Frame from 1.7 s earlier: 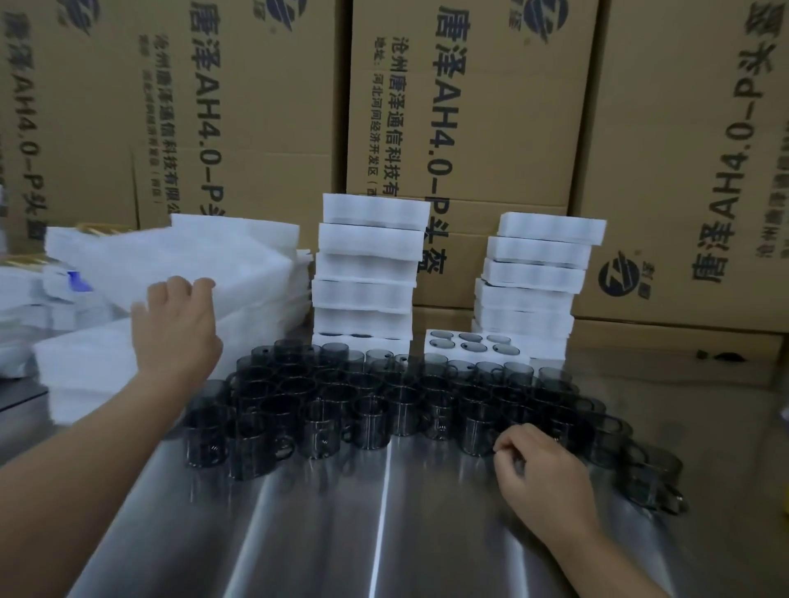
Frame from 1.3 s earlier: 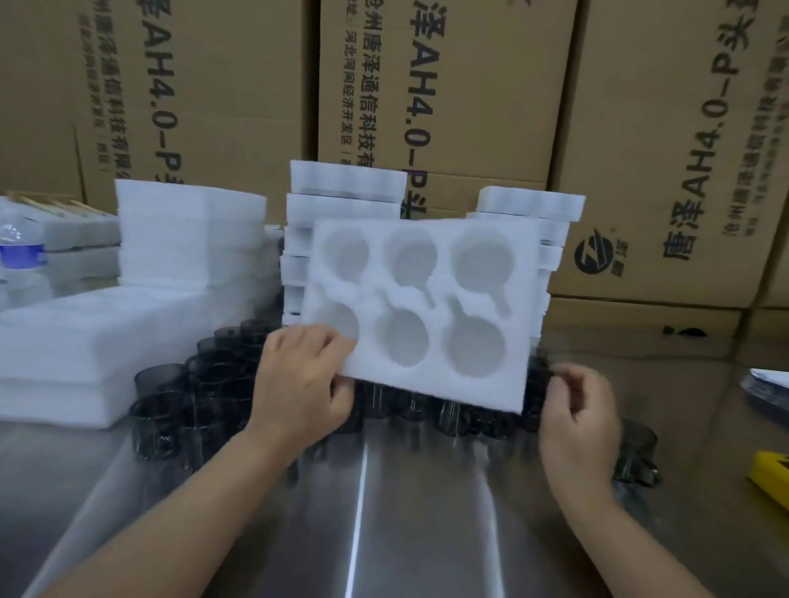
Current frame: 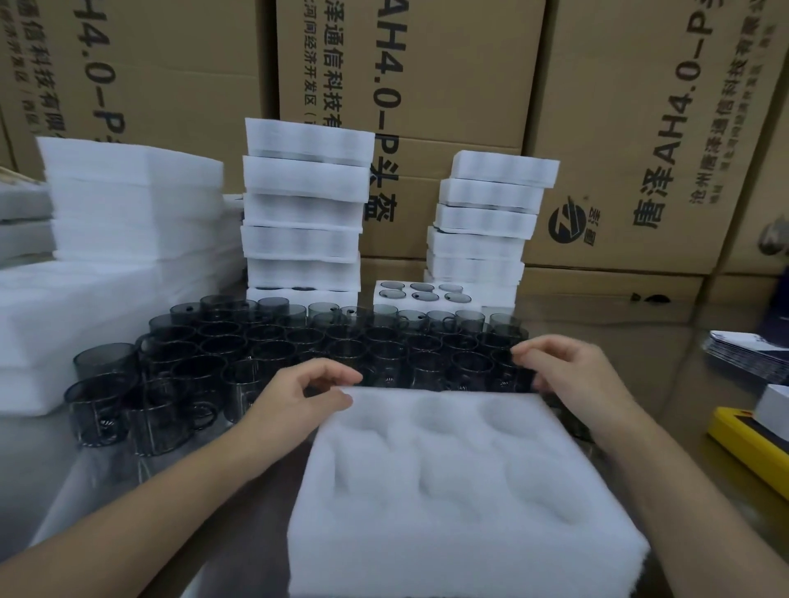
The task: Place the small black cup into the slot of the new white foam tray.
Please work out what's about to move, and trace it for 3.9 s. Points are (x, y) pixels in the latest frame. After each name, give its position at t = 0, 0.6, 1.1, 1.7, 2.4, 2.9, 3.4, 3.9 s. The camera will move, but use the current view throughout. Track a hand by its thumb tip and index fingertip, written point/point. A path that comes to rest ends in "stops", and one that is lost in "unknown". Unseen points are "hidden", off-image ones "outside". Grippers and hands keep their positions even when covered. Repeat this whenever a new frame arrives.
small black glass cup: hidden hidden (476, 291) (428, 328) (402, 329) (403, 332) (410, 334) (407, 338)
left hand: (349, 395)/(365, 377) (342, 396)/(362, 382) (340, 393)/(359, 377) (415, 290)/(434, 301) (391, 305)/(417, 308) (386, 305)/(416, 320) (407, 286)/(435, 322) (399, 282)/(441, 325)
right hand: (519, 355)/(510, 355) (573, 413)/(578, 404) (457, 301)/(490, 285) (408, 353)/(422, 290) (397, 367)/(398, 291) (404, 369)/(401, 308) (395, 372)/(418, 314) (389, 377)/(420, 316)

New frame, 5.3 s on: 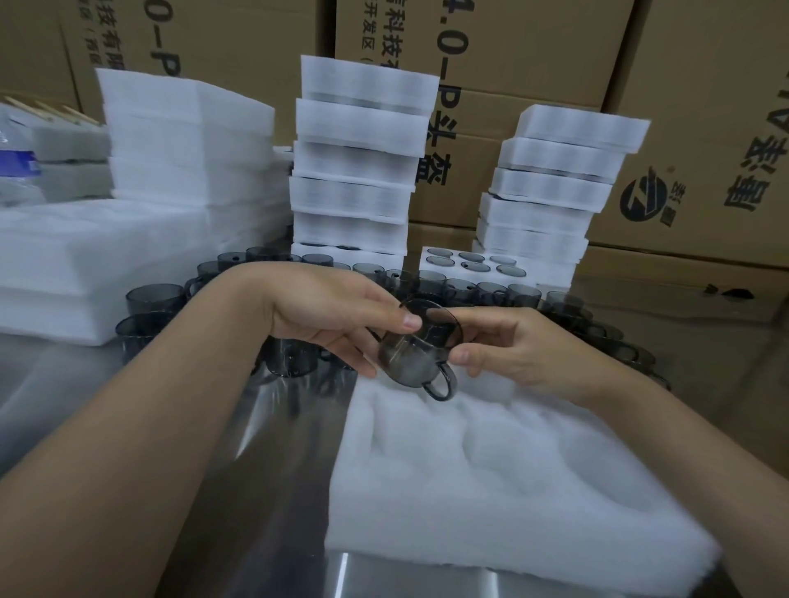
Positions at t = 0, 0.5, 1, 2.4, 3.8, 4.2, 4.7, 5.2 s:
small black glass cup: (419, 345) (409, 349) (404, 360) (418, 390) (416, 379) stops
small black glass cup: hidden hidden hidden hidden (479, 306) (471, 316) (478, 324) (481, 322)
left hand: (421, 326)/(426, 347) (397, 330)/(411, 344) (393, 344)/(413, 340) (471, 342)/(483, 356) (484, 340)/(485, 314) (503, 363)/(484, 311) (476, 373)/(483, 299) (484, 371)/(493, 308)
right hand: (445, 358)/(421, 314) (443, 361)/(410, 318) (437, 369)/(409, 335) (512, 302)/(502, 312) (479, 315)/(490, 322) (481, 337)/(463, 329) (462, 354)/(458, 288) (462, 350)/(463, 280)

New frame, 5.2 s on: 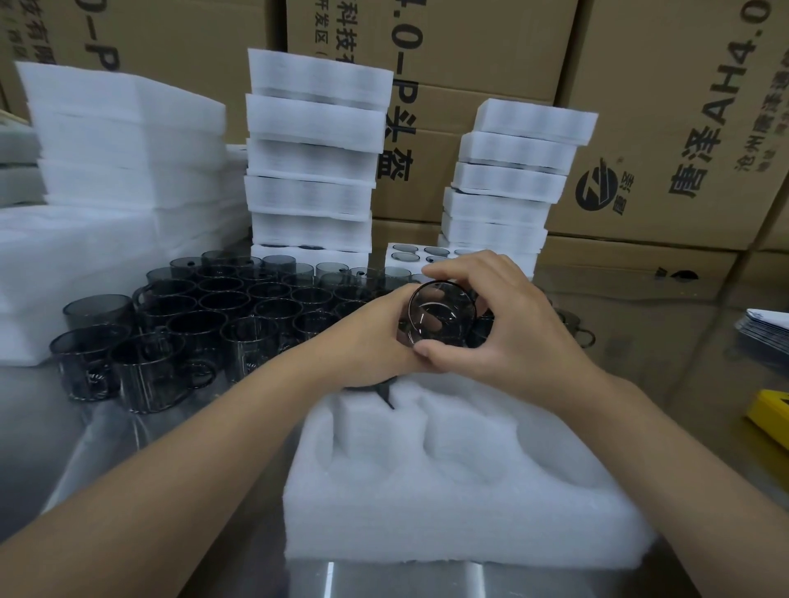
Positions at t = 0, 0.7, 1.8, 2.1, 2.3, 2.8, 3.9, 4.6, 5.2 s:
small black glass cup: (439, 316) (450, 313) (448, 364) (449, 364) (446, 366) (445, 370) (420, 373) stops
small black glass cup: hidden hidden hidden hidden hidden hidden (536, 332) (567, 318) (450, 287)
left hand: (446, 364)/(452, 301) (462, 365)/(457, 328) (438, 341)/(454, 319) (435, 356)/(451, 356) (437, 357)/(450, 356) (435, 371)/(456, 359) (432, 362)/(464, 354) (410, 357)/(441, 353) (422, 268)/(441, 286)
right hand: (421, 345)/(419, 275) (423, 318)/(439, 252) (417, 368)/(421, 343) (414, 374)/(413, 346) (425, 315)/(414, 347) (428, 341)/(444, 368) (546, 327)/(528, 325) (552, 314)/(561, 322) (442, 313)/(444, 303)

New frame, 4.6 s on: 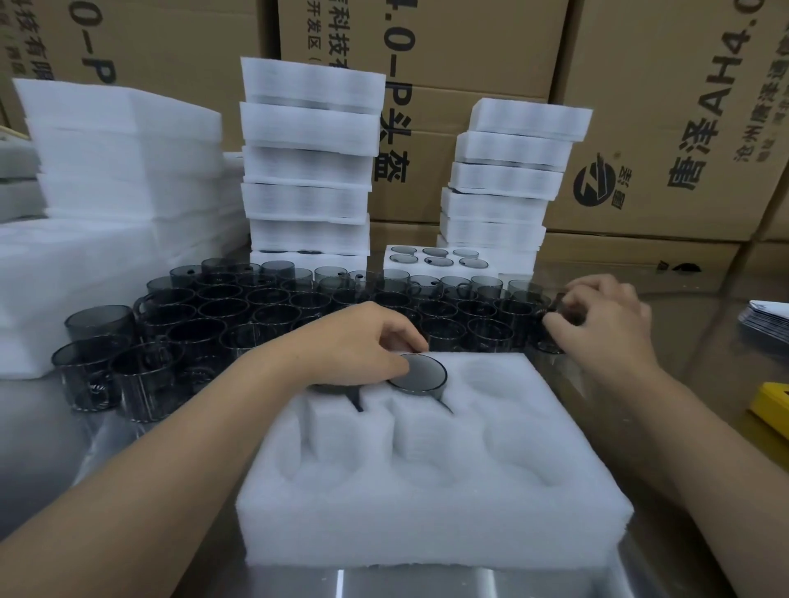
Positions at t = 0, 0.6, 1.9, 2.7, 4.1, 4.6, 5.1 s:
small black glass cup: (565, 316) (445, 288) (439, 290) (449, 296) (504, 354) (491, 361) (492, 363)
left hand: (408, 360)/(438, 355) (417, 271)/(437, 287) (417, 301)/(443, 299) (440, 316)/(433, 287) (417, 342)/(471, 325) (421, 349)/(474, 332) (415, 342)/(482, 339)
right hand: (550, 313)/(559, 320) (438, 315)/(440, 305) (440, 322)/(440, 264) (426, 330)/(441, 249) (510, 365)/(469, 313) (502, 388)/(462, 331) (483, 390)/(457, 336)

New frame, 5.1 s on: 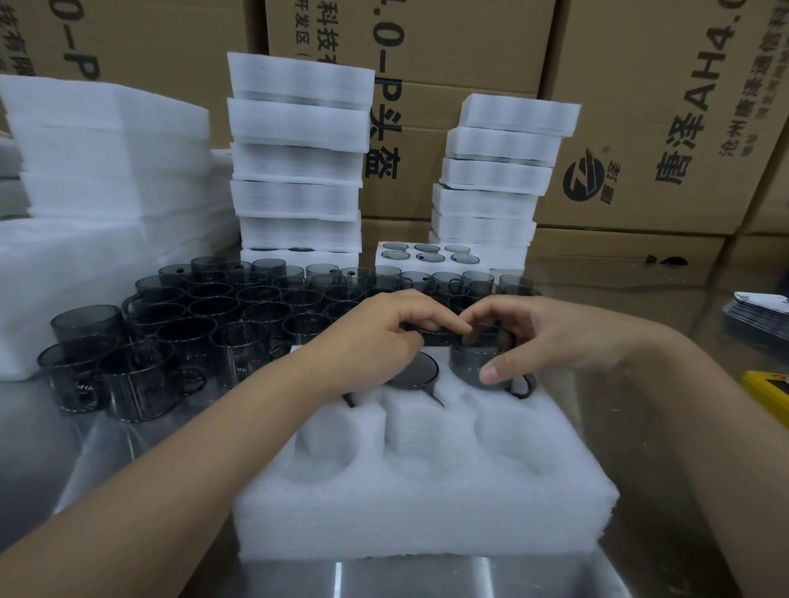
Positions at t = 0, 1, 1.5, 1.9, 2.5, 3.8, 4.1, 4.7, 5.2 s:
small black glass cup: hidden hidden hidden (510, 331) (506, 291) (419, 291) (418, 294) (423, 307) (402, 320)
left hand: (406, 337)/(471, 332) (411, 349)/(467, 371) (422, 355)/(470, 372) (426, 353)/(471, 366) (434, 355)/(466, 368) (398, 250)/(426, 290) (399, 244)/(427, 286) (420, 259)/(435, 294) (407, 275)/(419, 303)
right hand: (473, 383)/(447, 331) (487, 358)/(483, 348) (521, 313)/(499, 312) (495, 348)/(482, 336) (513, 307)/(516, 301) (426, 328)/(426, 245) (423, 332)/(422, 253) (412, 347)/(413, 258) (406, 347)/(335, 258)

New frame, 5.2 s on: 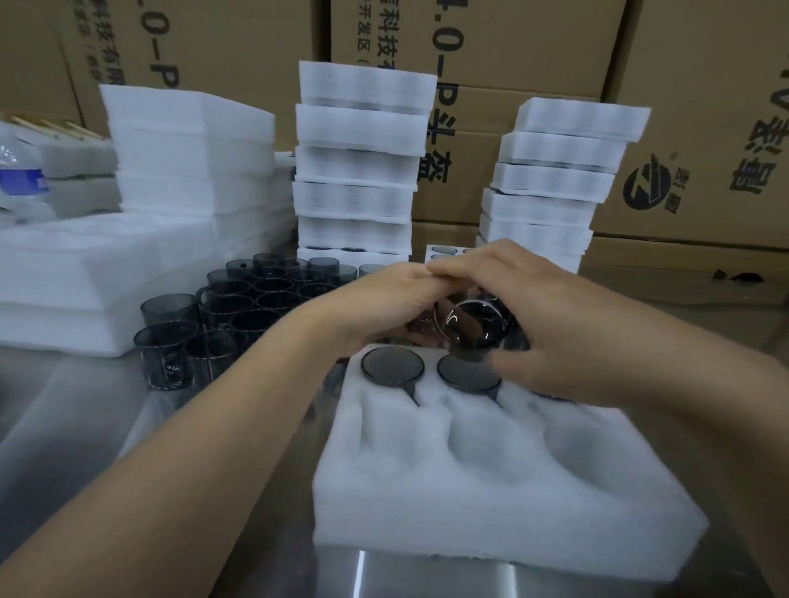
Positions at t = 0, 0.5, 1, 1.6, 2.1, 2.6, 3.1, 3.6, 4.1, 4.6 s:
small black glass cup: (471, 324) (415, 376) (388, 404) (392, 418) (389, 423) (387, 428) stops
left hand: (476, 280)/(484, 308) (415, 333)/(408, 354) (380, 354)/(347, 363) (360, 405)/(330, 407) (352, 406)/(333, 408) (353, 416)/(332, 408) (354, 422)/(328, 409) (353, 430)/(327, 413) (402, 381)/(350, 370) (498, 303)/(473, 324)
right hand: (475, 352)/(412, 261) (381, 415)/(387, 338) (346, 479)/(360, 369) (363, 473)/(382, 387) (386, 356)/(386, 387) (382, 403)/(396, 357) (367, 408)/(393, 366) (369, 398)/(395, 362) (522, 277)/(519, 289) (506, 338)/(483, 319)

